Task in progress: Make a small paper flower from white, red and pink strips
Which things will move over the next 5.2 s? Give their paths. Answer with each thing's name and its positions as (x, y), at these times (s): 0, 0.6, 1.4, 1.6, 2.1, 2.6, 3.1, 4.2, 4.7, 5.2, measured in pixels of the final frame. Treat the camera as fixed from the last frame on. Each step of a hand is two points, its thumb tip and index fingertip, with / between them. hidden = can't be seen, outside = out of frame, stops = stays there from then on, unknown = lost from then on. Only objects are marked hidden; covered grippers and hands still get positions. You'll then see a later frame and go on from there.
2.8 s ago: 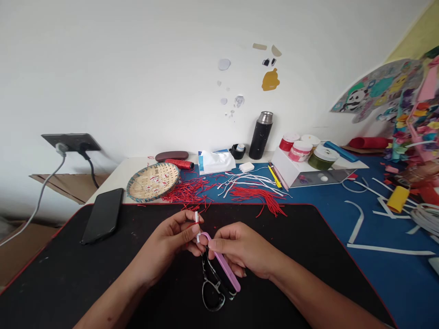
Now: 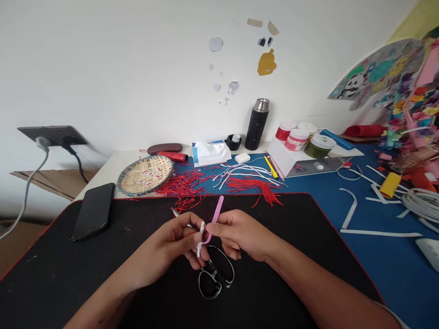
pink tweezers: (215, 219) (214, 218) (203, 227) (202, 225) (211, 237) (212, 240) (212, 241) (201, 210) stops
small white and red paper flower: (201, 238) (201, 237) (192, 225) (191, 224) (192, 224) (191, 225) (191, 225) (189, 220) (199, 221) (197, 222)
left hand: (207, 233)/(206, 236) (208, 234)/(206, 238) (195, 221)/(195, 221) (193, 220)/(195, 221) (196, 218)/(197, 222) (200, 222)/(196, 222) (199, 222)/(195, 223) (195, 214)/(187, 222) (200, 221)/(198, 220) (203, 222)/(200, 222)
right hand: (203, 226)/(212, 238) (203, 224)/(215, 238) (203, 229)/(195, 232) (203, 228)/(201, 240) (204, 228)/(206, 244) (204, 229)/(204, 244) (205, 229)/(204, 243) (207, 218)/(204, 208) (205, 224)/(204, 231) (204, 226)/(203, 232)

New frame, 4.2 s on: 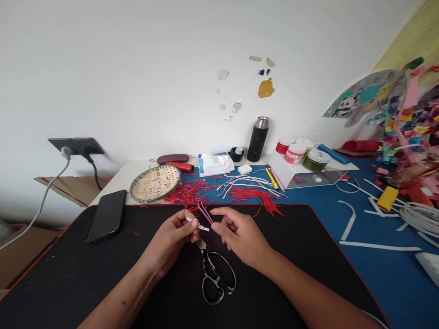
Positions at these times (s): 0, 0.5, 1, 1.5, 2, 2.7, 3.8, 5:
left hand: (202, 219)/(194, 227) (207, 225)/(204, 226) (209, 227)/(206, 227) (211, 231)/(211, 230) (211, 231)/(210, 231) (207, 225)/(205, 226) (208, 228)/(208, 227) (197, 216)/(196, 219)
right hand: (212, 224)/(209, 215) (211, 229)/(209, 237) (210, 231)/(208, 237) (211, 232)/(209, 239) (211, 233)/(208, 241) (210, 232)/(208, 240) (209, 233)/(206, 243) (211, 230)/(212, 236)

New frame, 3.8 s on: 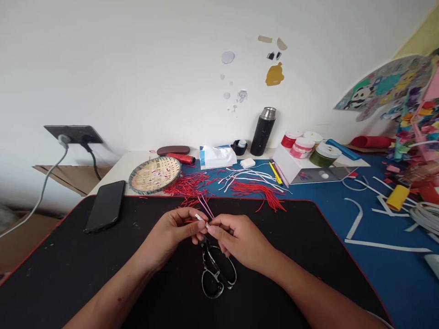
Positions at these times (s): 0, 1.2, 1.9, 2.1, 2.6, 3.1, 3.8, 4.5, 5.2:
pink tweezers: (207, 209) (209, 212) (212, 219) (210, 219) (226, 211) (222, 216) (227, 217) (229, 217) (231, 225)
small white and red paper flower: (204, 222) (195, 212) (191, 210) (189, 210) (204, 221) (196, 216) (197, 216) (197, 216) (202, 218)
left hand: (209, 222)/(209, 222) (197, 209)/(196, 213) (194, 204)/(193, 209) (193, 203)/(192, 206) (206, 215)/(207, 217) (199, 209)/(199, 212) (200, 211)/(198, 210) (200, 210)/(198, 212) (201, 215)/(203, 210)
right hand: (209, 228)/(206, 238) (212, 224)/(213, 231) (218, 220)/(218, 223) (218, 221)/(218, 224) (219, 210)/(219, 210) (216, 222)/(217, 224) (220, 226)/(218, 228) (222, 227)/(223, 228) (214, 228)/(208, 220)

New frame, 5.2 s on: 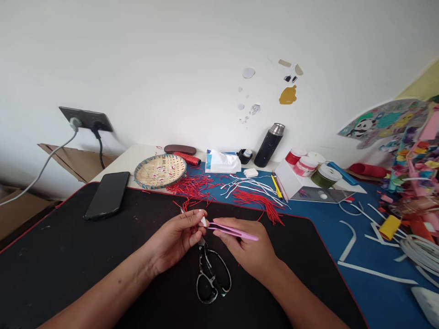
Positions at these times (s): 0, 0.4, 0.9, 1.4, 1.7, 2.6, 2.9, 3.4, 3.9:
pink tweezers: (233, 231) (234, 237) (234, 238) (235, 240) (234, 237) (222, 230) stops
small white and red paper flower: (204, 220) (206, 224) (206, 225) (206, 226) (206, 225) (206, 237) stops
left hand: (202, 217)/(206, 212) (207, 219)/(208, 216) (209, 220)/(210, 217) (210, 220)/(209, 217) (210, 219)/(209, 217) (215, 234)/(211, 235) (214, 237)/(212, 235) (212, 253)/(210, 239) (215, 249)/(208, 240)
right hand: (217, 232)/(211, 223) (216, 235)/(209, 228) (215, 237)/(208, 231) (215, 239)/(207, 232) (215, 238)/(208, 233) (209, 242)/(209, 254) (210, 242)/(211, 253) (209, 241)/(213, 253) (208, 239)/(214, 251)

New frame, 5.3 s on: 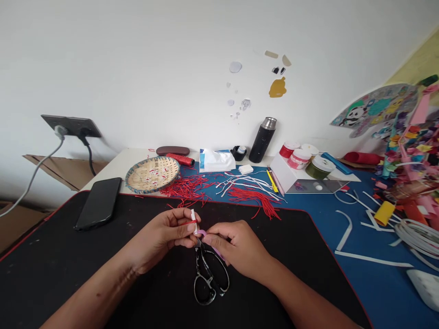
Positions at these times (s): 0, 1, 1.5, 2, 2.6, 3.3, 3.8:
pink tweezers: (216, 249) (219, 262) (219, 269) (214, 246) (218, 234) (219, 220) (217, 224)
small white and red paper flower: (194, 221) (196, 225) (197, 228) (192, 218) (199, 224) (201, 233) (202, 235)
left hand: (201, 226)/(200, 221) (204, 229)/(203, 224) (207, 236)/(204, 229) (202, 223)/(200, 218) (205, 226)/(205, 223) (207, 233)/(206, 234) (208, 243)/(207, 237)
right hand: (202, 237)/(203, 251) (201, 238)/(206, 256) (199, 239)/(205, 260) (205, 234)/(201, 229) (208, 235)/(196, 235) (206, 231)/(207, 239) (207, 233)/(211, 243)

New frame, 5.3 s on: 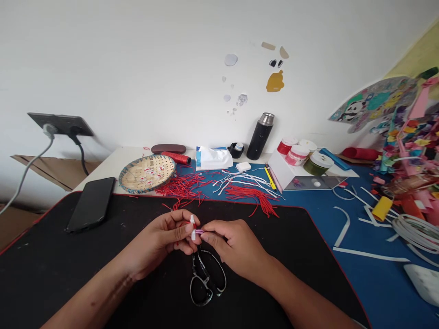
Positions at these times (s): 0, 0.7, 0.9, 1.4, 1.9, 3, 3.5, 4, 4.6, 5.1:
pink tweezers: (204, 232) (212, 254) (213, 256) (213, 260) (213, 261) (212, 223) stops
small white and red paper flower: (193, 228) (194, 232) (193, 231) (193, 234) (193, 233) (198, 224) (207, 231) (205, 228) (202, 225) (202, 226)
left hand: (198, 225)/(198, 225) (202, 231)/(201, 232) (203, 234)/(199, 234) (204, 232)/(199, 236) (203, 231)/(199, 234) (205, 227)/(202, 221) (208, 229)/(203, 227) (206, 225)/(201, 227) stops
right hand: (201, 234)/(194, 242) (201, 238)/(199, 251) (201, 238)/(201, 253) (200, 239)/(199, 254) (199, 238)/(202, 253) (210, 215)/(205, 217) (205, 223)/(204, 231) (209, 216)/(204, 221) (211, 219)/(206, 218) (207, 231)/(204, 223)

